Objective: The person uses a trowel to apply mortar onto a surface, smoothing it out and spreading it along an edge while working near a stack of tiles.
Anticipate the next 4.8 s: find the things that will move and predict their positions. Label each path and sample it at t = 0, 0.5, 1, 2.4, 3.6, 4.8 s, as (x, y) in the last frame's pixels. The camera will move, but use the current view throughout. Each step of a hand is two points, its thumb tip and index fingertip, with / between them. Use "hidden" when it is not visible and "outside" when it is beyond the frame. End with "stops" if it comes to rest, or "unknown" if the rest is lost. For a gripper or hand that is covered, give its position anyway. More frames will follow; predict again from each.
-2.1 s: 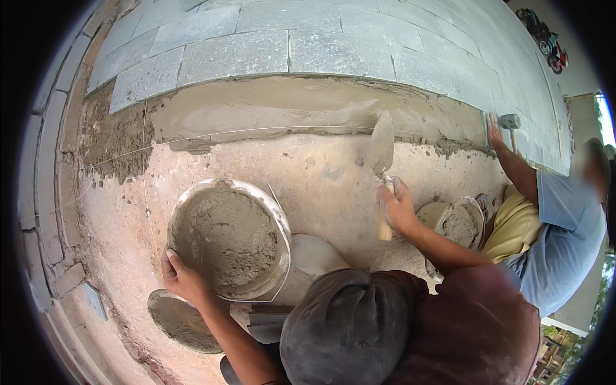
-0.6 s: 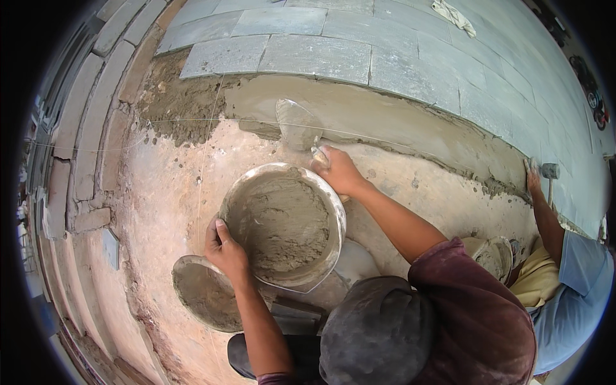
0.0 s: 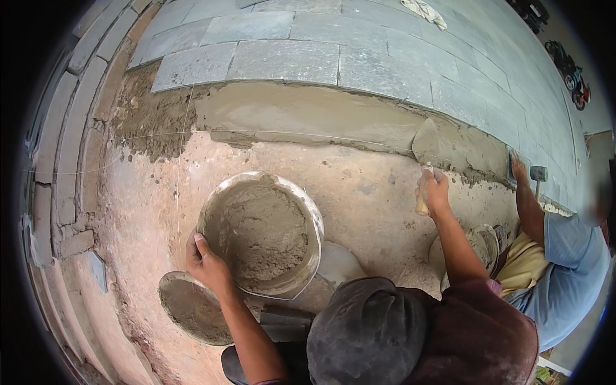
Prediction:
steel trowel with wooden handle: (426, 148) (320, 133) (365, 128) (396, 144) (358, 175) (294, 251)
white mortar bucket with wire handle: (260, 235) (262, 234) (261, 234) (258, 235) (264, 233) (273, 227)
left hand: (196, 236)/(197, 230) (198, 234)/(200, 230) (197, 234)/(199, 230) (194, 236)/(196, 230) (199, 235)/(200, 231) (214, 229)/(218, 231)
right hand: (421, 167)/(419, 173) (330, 166)/(337, 168) (364, 151)/(364, 159) (405, 175)/(410, 174) (391, 214)/(389, 194) (337, 249)/(341, 241)

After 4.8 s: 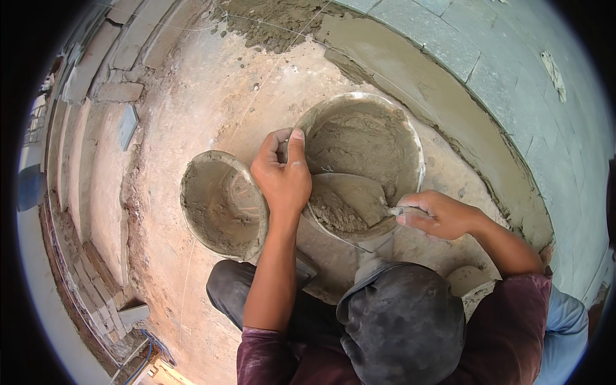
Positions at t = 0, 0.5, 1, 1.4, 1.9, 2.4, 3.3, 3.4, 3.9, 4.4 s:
steel trowel with wooden handle: (358, 200) (372, 153) (366, 172) (362, 193) (365, 204) (387, 172) (425, 128) (426, 129) (421, 134) (420, 139)
white mortar bucket with wire handle: (356, 166) (350, 174) (360, 171) (360, 170) (342, 168) (308, 168) (303, 170) (303, 171) (304, 169) (302, 162)
left hand: (296, 134)/(296, 139) (282, 147)/(285, 149) (283, 151)/(288, 153) (287, 150)/(285, 148) (269, 142)/(267, 139) (247, 137)/(249, 138) (246, 138)/(243, 135) (246, 138)/(244, 136) (247, 138)/(244, 136) (244, 134)/(240, 130)
right hand: (402, 222)/(404, 217) (414, 188)/(420, 174) (397, 203)/(402, 194) (382, 235)/(389, 229) (388, 236)/(390, 231) (408, 218)/(411, 211) (444, 187)/(433, 175) (443, 186)/(434, 174) (434, 192)/(426, 187) (431, 193)/(424, 186)

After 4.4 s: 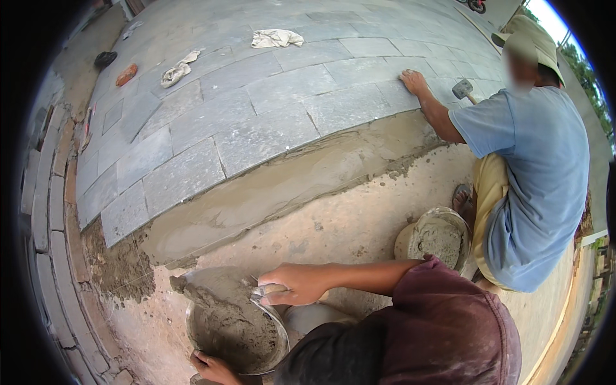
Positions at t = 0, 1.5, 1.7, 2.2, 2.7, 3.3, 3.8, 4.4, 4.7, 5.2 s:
steel trowel with wooden handle: (225, 288) (224, 289) (223, 273) (216, 206) (219, 203) (237, 205) (207, 204) (229, 196) (226, 277) (202, 292)
white mortar bucket with wire handle: (236, 329) (239, 332) (241, 327) (240, 327) (240, 326) (240, 327) (239, 325) (238, 325) (241, 324) (211, 338)
left hand: (194, 353)/(191, 351) (198, 354)/(197, 353) (198, 352)/(200, 350) (201, 351)/(202, 349) (201, 351)/(202, 348) (202, 350)/(205, 349) (200, 350)/(203, 349) (200, 348)/(204, 347) (205, 341)/(214, 350) (176, 338)/(187, 353)
right hand: (265, 303)/(267, 293) (265, 303)/(270, 293) (266, 285)/(270, 277) (259, 218)/(251, 200) (259, 203)/(254, 188) (258, 182)/(255, 172) (224, 189)/(228, 176) (264, 182)/(258, 170) (264, 257)/(250, 250) (238, 279)/(222, 272)

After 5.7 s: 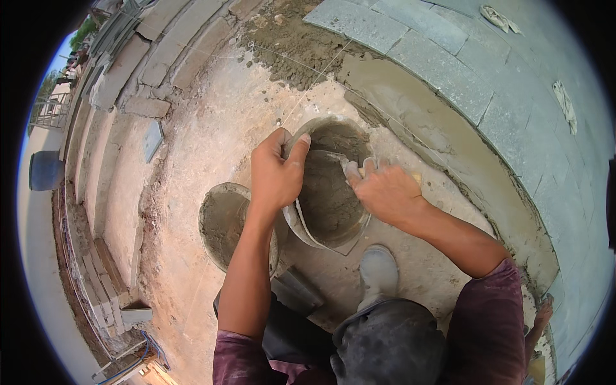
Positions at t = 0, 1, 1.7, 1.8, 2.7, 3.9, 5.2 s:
steel trowel with wooden handle: (329, 159) (324, 204) (334, 72) (322, 38) (349, 140) (335, 211) (323, 34)
white mortar bucket with wire handle: (329, 185) (321, 185) (305, 181) (305, 180) (305, 182) (324, 181) (307, 179)
left hand: (305, 136)/(291, 160) (289, 140)/(280, 165) (256, 148)/(253, 170) (256, 147)/(253, 170) (263, 143)/(258, 166) (296, 137)/(286, 161) (269, 148)/(264, 170)
right hand: (368, 186)/(362, 168) (353, 222)/(362, 220) (384, 97)/(388, 105) (365, 62)/(370, 67) (401, 150)/(399, 132) (374, 227)/(377, 226) (356, 50)/(353, 43)

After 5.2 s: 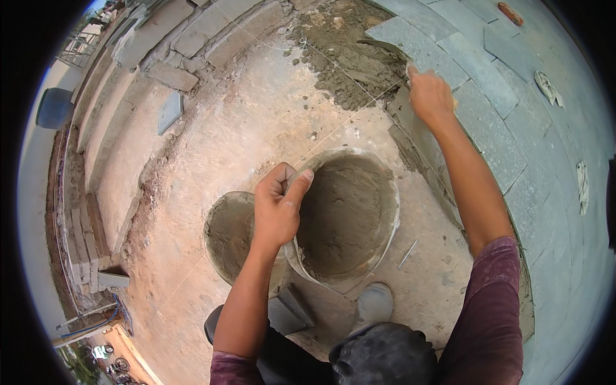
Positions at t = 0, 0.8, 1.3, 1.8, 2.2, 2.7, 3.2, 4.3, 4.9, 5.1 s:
steel trowel with wooden handle: (387, 56) (377, 70) (386, 53) (382, 62) (367, 52) (373, 63) (383, 59) (403, 79) (413, 103) (400, 90)
white mortar bucket with wire handle: (342, 217) (340, 217) (314, 207) stops
left hand: (309, 173)/(297, 194) (304, 170)/(292, 192) (256, 166)/(249, 183) stops
right hand: (416, 84)/(413, 75) (410, 101)/(413, 105) (433, 73)/(434, 77) (424, 84)/(425, 85) (402, 73)/(410, 77) (395, 74)/(403, 77) (403, 64)/(416, 75) (422, 96)/(431, 100) (436, 118)/(445, 123) (424, 105)/(433, 110)

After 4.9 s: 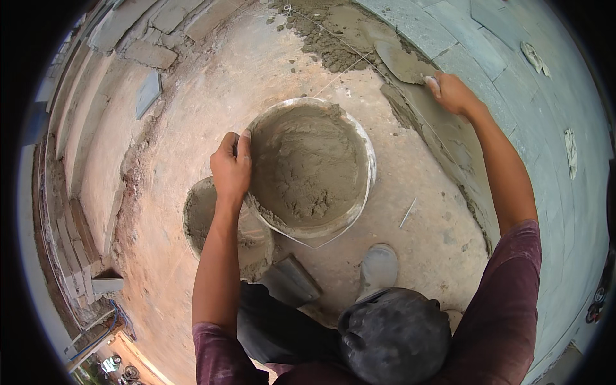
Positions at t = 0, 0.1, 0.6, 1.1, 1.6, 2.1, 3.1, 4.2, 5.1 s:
steel trowel with wooden handle: (404, 64) (392, 52) (411, 67) (393, 41) (416, 67) (452, 93) (368, 214) (433, 43) (429, 74)
white mortar bucket with wire handle: (309, 168) (311, 168) (312, 168) (310, 168) (309, 167) (308, 170) (378, 173) (346, 169) (364, 170)
left hand: (248, 132)/(241, 152) (247, 131)/(241, 151) (247, 131)/(240, 153) (246, 133)/(239, 153) (246, 130)/(239, 149) (243, 134)/(237, 154) (371, 121)/(348, 133) (302, 111)/(288, 136) (332, 108)/(317, 132)
right hand: (429, 78)/(437, 84) (416, 66)/(425, 72) (433, 79)/(442, 83) (409, 56)/(418, 67) (438, 80)/(448, 88) (484, 124)/(492, 122) (409, 234)/(409, 222) (460, 80)/(464, 71) (452, 87)/(460, 107)

